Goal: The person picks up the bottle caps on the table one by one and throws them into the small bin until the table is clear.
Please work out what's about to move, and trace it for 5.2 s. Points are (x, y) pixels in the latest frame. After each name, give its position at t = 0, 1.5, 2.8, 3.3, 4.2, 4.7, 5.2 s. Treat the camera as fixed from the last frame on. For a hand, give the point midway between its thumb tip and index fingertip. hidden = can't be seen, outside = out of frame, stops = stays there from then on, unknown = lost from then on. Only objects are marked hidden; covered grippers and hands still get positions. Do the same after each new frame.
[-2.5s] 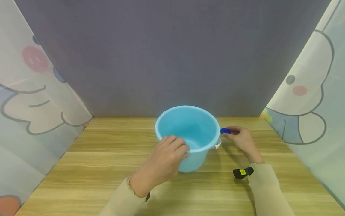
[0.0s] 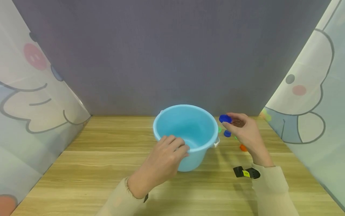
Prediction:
large blue bottle cap: (225, 119) (218, 119) (208, 122) (204, 123) hidden hidden hidden
right hand: (228, 120) (220, 120) (210, 124) (206, 125) (206, 125) (209, 124) (215, 122)

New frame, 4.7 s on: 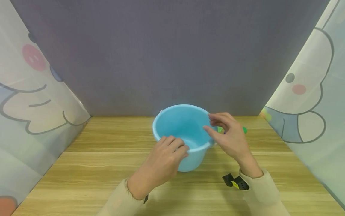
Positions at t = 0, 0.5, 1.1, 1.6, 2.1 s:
right hand: (208, 124) (215, 122) (220, 120) stops

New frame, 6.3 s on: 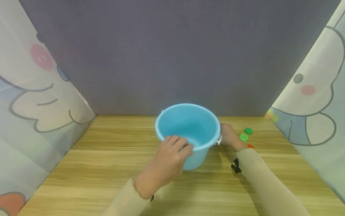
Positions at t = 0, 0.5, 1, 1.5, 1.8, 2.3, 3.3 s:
right hand: (215, 135) (215, 135) (215, 135) (217, 134) (218, 133) (220, 130) unknown

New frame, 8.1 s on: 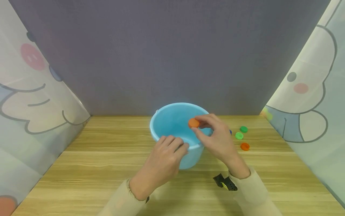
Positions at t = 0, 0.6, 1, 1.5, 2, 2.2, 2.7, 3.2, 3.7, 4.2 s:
right hand: (194, 126) (193, 126) (195, 125) (198, 124) (200, 123) (202, 122) (207, 119) (212, 117) (218, 113) (219, 111)

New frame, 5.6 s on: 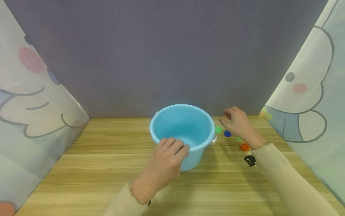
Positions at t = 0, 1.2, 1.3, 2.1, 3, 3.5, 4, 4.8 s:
right hand: (224, 117) (227, 123) (227, 124) (230, 130) (230, 136) stops

